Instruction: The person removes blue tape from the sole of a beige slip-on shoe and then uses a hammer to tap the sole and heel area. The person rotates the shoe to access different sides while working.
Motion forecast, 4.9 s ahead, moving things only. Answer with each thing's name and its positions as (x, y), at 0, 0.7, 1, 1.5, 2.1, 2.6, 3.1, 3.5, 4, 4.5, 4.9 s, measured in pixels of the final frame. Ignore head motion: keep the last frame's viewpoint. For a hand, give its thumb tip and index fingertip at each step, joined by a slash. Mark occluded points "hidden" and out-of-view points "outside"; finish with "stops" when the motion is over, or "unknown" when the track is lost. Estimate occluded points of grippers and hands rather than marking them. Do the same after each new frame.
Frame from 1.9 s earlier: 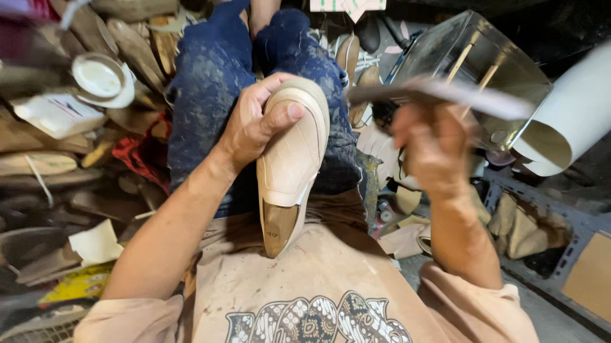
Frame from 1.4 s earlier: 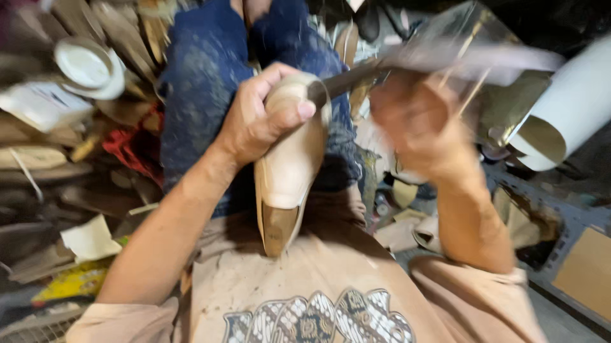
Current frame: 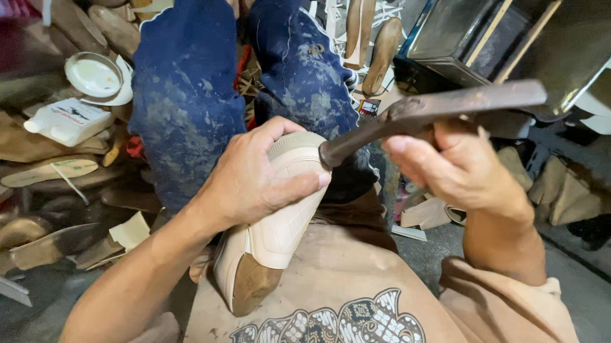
beige slip-on shoe on a wooden last: (275, 221) (277, 238) (267, 179) (266, 187) (273, 185) (265, 174) (264, 131) (256, 137) (258, 132) (257, 125) (256, 133)
metal cobbler's hammer: (425, 110) (397, 77) (492, 86) (529, 35) (426, 137) (422, 161) (330, 138) (457, 61) (440, 138) (441, 130) (327, 126)
left hand: (323, 184)/(306, 149) (332, 194)/(317, 158) (259, 129)/(269, 96) (262, 139)/(273, 105) (256, 134)/(268, 108) (269, 239)/(231, 156) (265, 188)/(253, 159) (263, 194)/(254, 163) (252, 184)/(245, 159) (247, 175)/(244, 154) (253, 180)/(254, 155)
right hand: (403, 146)/(398, 149) (373, 110)/(406, 118) (457, 112)/(441, 113) (474, 109)/(438, 117) (450, 169)/(412, 161) (399, 174)/(384, 162) (401, 145)/(376, 152) (363, 141)/(349, 149) (389, 184)/(357, 199) (414, 142)/(383, 142) (347, 124)/(330, 147)

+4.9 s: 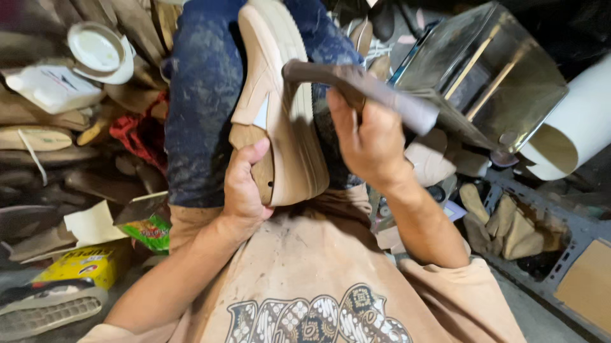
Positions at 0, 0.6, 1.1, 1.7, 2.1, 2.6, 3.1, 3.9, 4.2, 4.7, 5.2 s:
beige slip-on shoe on a wooden last: (276, 105) (277, 99) (284, 98) (293, 105) (304, 118) (324, 125) (324, 108) (259, 97) (253, 95) (257, 110) (249, 117)
metal cobbler's hammer: (361, 86) (440, 105) (465, 132) (410, 206) (402, 209) (526, 214) (493, 169) (410, 175) (434, 164) (477, 168) (450, 122)
left hand: (267, 147)/(268, 128) (262, 140)/(263, 127) (269, 127)/(266, 116) (269, 99)/(269, 90) (264, 119)/(295, 115) (313, 166)/(308, 127) (317, 139)/(304, 89) (289, 110)/(244, 81) (181, 119)/(142, 86) (185, 111)/(178, 94) (173, 119)/(168, 96)
right hand: (380, 84)/(358, 107) (406, 148)/(381, 146) (392, 159)/(379, 172) (437, 207)/(409, 219) (386, 210)/(379, 215) (468, 224)/(468, 193) (436, 182)/(414, 178) (395, 182)/(395, 174) (407, 173)/(386, 179) (512, 234)/(470, 184) (395, 123)/(377, 134)

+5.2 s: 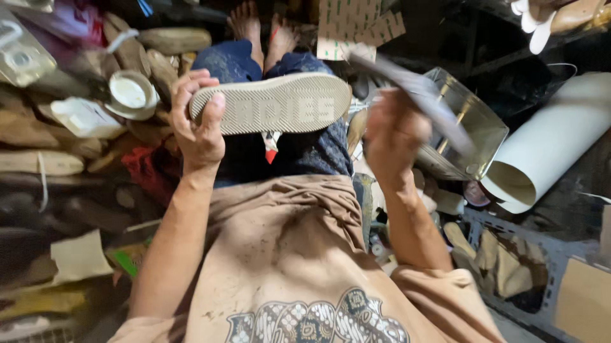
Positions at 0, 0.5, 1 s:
metal cobbler's hammer: (412, 93) (417, 99) (352, 123)
left hand: (219, 96)/(215, 86) (222, 97)/(220, 86) (231, 92)/(229, 82)
right hand: (376, 97)/(364, 112) (396, 118)/(390, 114) (339, 146)/(333, 147)

